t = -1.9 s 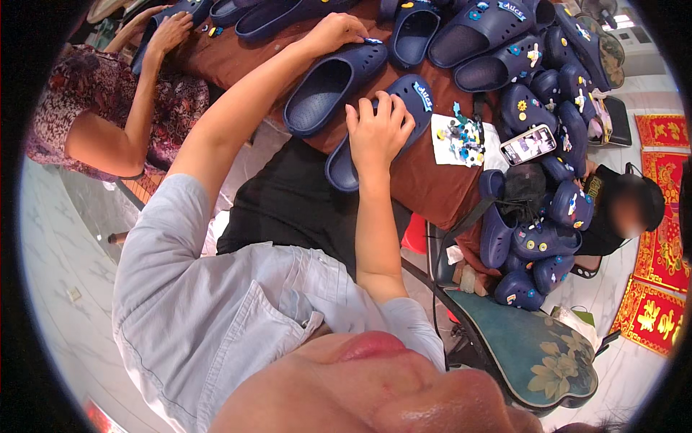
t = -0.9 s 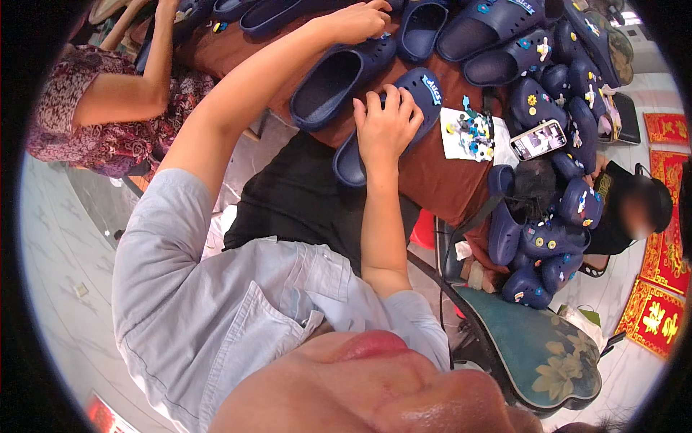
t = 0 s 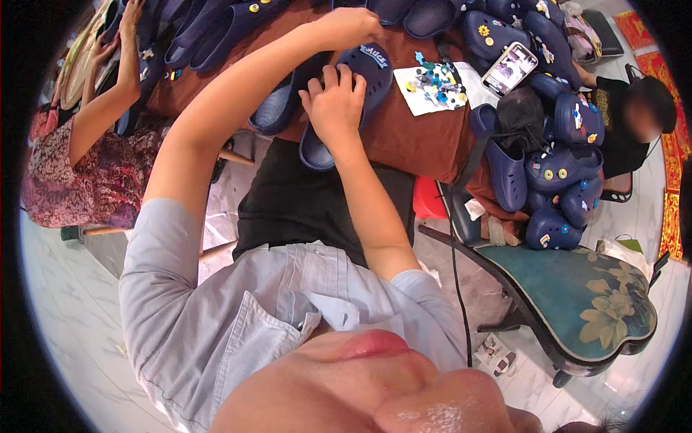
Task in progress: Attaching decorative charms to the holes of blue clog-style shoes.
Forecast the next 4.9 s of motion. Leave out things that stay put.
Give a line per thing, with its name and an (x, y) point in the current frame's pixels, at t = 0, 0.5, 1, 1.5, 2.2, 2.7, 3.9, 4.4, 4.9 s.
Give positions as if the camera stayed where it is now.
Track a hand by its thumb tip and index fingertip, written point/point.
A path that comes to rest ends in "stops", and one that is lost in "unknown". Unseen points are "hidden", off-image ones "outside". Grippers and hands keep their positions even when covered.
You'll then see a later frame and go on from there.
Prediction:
small white charm: hidden hidden hidden (418, 56) (262, 43) (291, 43) (293, 48) (293, 47) hidden
left hand: (368, 39)/(377, 35) (408, 61)/(418, 58) (410, 63)/(418, 58) (411, 64)/(410, 53) (268, 44)/(266, 44) (292, 47)/(292, 39) (291, 53)/(287, 52) (276, 57)/(294, 49) (292, 46)/(302, 28)
right hand: (303, 95)/(315, 85) (296, 97)/(301, 74) (298, 95)/(304, 74) (298, 92)/(305, 70) (302, 105)/(292, 77) (312, 107)/(304, 83) (305, 103)/(297, 82) (304, 100)/(298, 81) (372, 60)/(381, 45)

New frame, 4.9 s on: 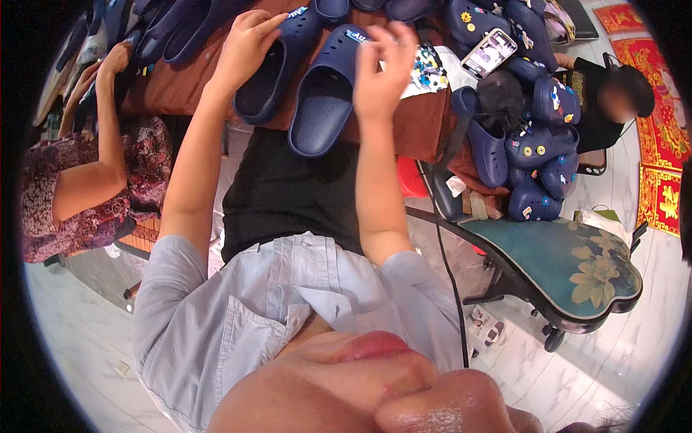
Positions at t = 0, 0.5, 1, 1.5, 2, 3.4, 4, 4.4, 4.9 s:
red and white charm: hidden hidden hidden hidden hidden (402, 66) (371, 68) (367, 66) (363, 67)
left hand: (274, 32)/(286, 14) (288, 44)/(290, 33) stops
right hand: (363, 46)/(372, 32) (445, 42)/(449, 45) (427, 37)/(432, 34) (386, 82)/(390, 74) (427, 94)/(430, 86) (401, 71)/(406, 68) (375, 78)/(375, 72) (372, 83)/(371, 69) (361, 76)/(365, 78)

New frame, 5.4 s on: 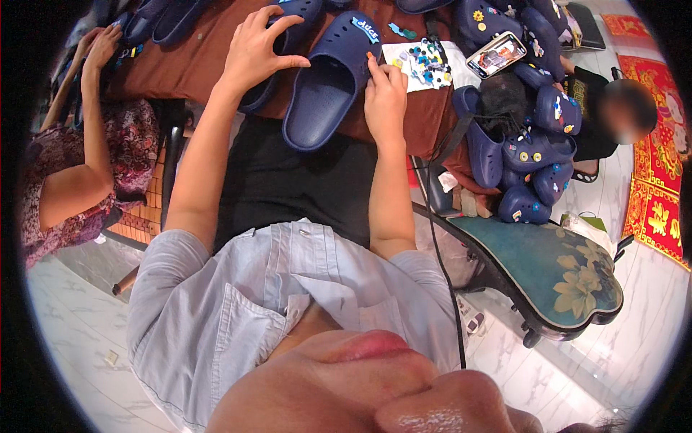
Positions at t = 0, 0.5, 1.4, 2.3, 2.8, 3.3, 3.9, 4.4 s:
left hand: (305, 64)/(301, 19) (299, 44)/(297, 20) (297, 38)/(297, 20) (310, 48)/(304, 21) (308, 46)/(304, 22) (302, 42)/(301, 20) (300, 39)/(299, 20) (296, 39)/(297, 20)
right hand: (371, 81)/(370, 62) (415, 105)/(417, 96) (407, 56)/(406, 50) (355, 34)/(358, 29) (359, 36)/(356, 28) (367, 40)/(350, 30) (381, 67)/(375, 59) (425, 114)/(423, 107)

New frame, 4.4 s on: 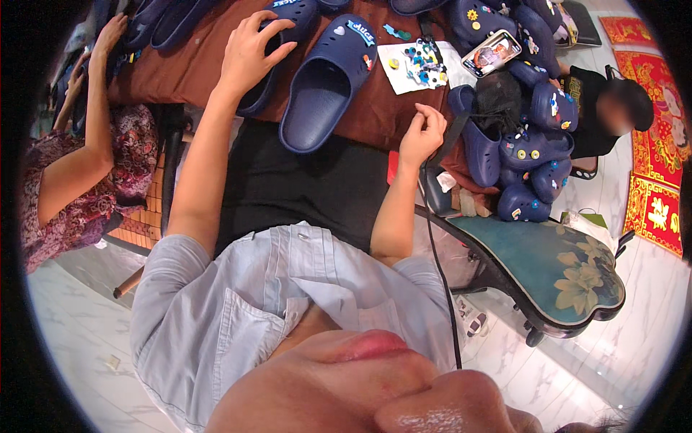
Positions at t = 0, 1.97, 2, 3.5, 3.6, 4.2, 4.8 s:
left hand: (291, 43)/(291, 24) (297, 68)/(293, 26) stops
right hand: (421, 115)/(418, 107) (364, 85)/(367, 71) (363, 86)/(365, 72) (414, 92)/(415, 82) (408, 83)/(410, 74) (399, 60)/(400, 52) (405, 40)/(409, 30)

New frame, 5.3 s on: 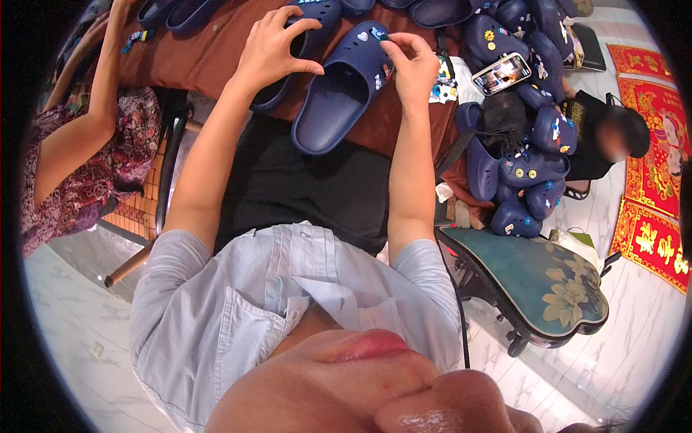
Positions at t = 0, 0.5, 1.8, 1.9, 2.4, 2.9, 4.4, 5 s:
teal green charm: (384, 38) (370, 43) (333, 7) (328, 10) (328, 17) (326, 17) (328, 12) hidden
left hand: (316, 72)/(318, 26) (324, 69)/(325, 23) (327, 69)/(324, 8) (329, 69)/(326, 6) (328, 70)/(327, 6) (327, 73)/(329, 9) (334, 72)/(326, 8) (331, 69)/(323, 5)
right hand: (384, 44)/(390, 39) (377, 49)/(379, 41) (343, 12)/(344, 8) (338, 11)/(340, 8) (339, 24)/(338, 18) (338, 25)/(337, 18) (346, 16)/(343, 14) (340, 13)/(332, 11)

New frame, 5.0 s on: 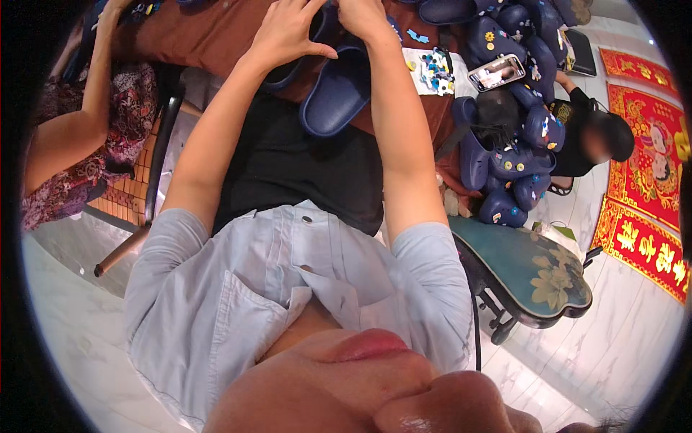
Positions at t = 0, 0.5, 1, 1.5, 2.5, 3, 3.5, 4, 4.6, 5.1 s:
small yellow charm: hidden hidden hidden hidden hidden hidden hidden hidden (403, 4) outside
left hand: (335, 55)/outside (342, 36)/outside (337, 37)/outside (343, 32)/outside outside outside outside (410, 27)/(412, 22) (398, 14)/(398, 7) (316, 3)/outside
right hand: (346, 1)/outside outside (327, 3)/outside outside (349, 61)/(358, 49) (349, 64)/(359, 50) (349, 61)/(357, 47) (343, 61)/(356, 48) (344, 62)/(355, 49) (354, 66)/(365, 53)

